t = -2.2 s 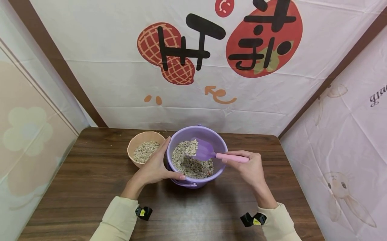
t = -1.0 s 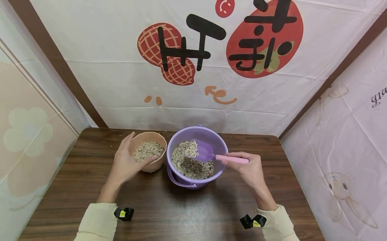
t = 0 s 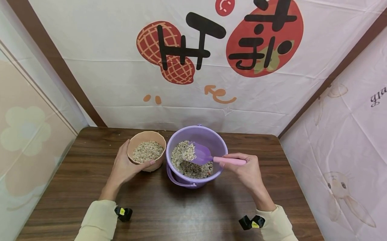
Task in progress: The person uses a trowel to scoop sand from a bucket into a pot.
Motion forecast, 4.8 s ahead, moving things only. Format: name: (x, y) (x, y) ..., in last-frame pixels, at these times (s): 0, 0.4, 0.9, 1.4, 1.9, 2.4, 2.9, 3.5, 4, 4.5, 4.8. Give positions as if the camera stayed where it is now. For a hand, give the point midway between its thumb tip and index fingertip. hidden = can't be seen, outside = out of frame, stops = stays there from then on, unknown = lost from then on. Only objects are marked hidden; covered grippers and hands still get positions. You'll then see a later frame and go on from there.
purple trowel with pink handle: (213, 159) (213, 160) (207, 154) (194, 142) (186, 136) (181, 134) (180, 132) (177, 132) (178, 132) (195, 135) (206, 140)
right hand: (214, 160) (213, 160) (208, 154) (194, 143) (184, 136) (179, 131) (178, 130) (171, 128) (172, 130) (195, 136) (206, 141)

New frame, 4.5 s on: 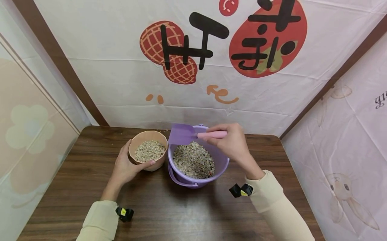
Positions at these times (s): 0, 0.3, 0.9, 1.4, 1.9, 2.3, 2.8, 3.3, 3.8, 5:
purple trowel with pink handle: (198, 135) (208, 140) (218, 150) (219, 152) (220, 154) (220, 155) (223, 158) (218, 166) (211, 168) (202, 159)
left hand: (133, 150) (133, 149) (133, 149) (139, 146) (167, 154) (171, 156) (172, 155) unknown
right hand: (197, 136) (208, 141) (219, 152) (220, 153) (220, 155) (220, 156) (221, 158) (214, 163) (207, 165) (201, 160)

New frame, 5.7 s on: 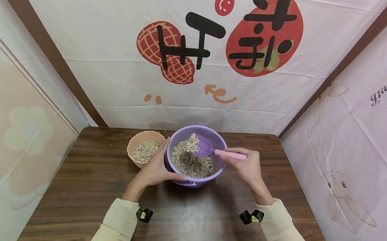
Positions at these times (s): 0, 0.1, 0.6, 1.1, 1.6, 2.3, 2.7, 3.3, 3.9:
purple trowel with pink handle: (215, 152) (216, 153) (217, 155) (217, 156) (217, 156) (211, 151) (192, 141) (178, 138) (178, 136)
right hand: (215, 153) (217, 154) (217, 156) (218, 157) (217, 157) (212, 152) (192, 142) (175, 137) (174, 134)

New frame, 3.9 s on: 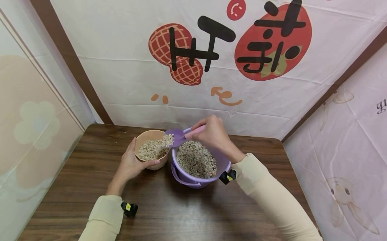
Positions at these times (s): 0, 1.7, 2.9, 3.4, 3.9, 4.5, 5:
purple trowel with pink handle: (185, 136) (203, 136) (222, 156) (222, 157) (222, 157) (219, 154) (212, 153)
right hand: (182, 134) (202, 136) (223, 157) (222, 157) (222, 157) (216, 153) (210, 150)

